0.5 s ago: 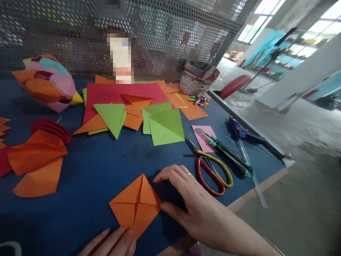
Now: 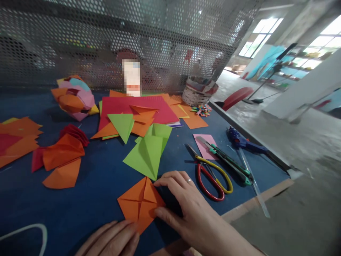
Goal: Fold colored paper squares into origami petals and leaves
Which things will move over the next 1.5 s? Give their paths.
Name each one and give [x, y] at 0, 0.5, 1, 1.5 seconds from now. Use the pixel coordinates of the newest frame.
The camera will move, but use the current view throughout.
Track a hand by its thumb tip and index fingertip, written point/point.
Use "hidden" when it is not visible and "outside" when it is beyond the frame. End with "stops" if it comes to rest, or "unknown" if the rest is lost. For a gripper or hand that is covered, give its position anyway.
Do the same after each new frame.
green creased paper squares: [148, 151] [148, 151] [154, 142] [153, 145]
right hand: [156, 208]/[153, 189] [153, 209]/[149, 178] [154, 163]/[153, 154] [157, 154]/[155, 146]

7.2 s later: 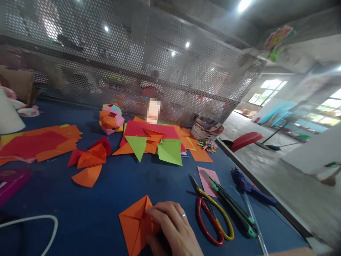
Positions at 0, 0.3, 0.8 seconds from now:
right hand: [152, 229]/[145, 214] [147, 233]/[144, 211] [149, 232]/[148, 200]

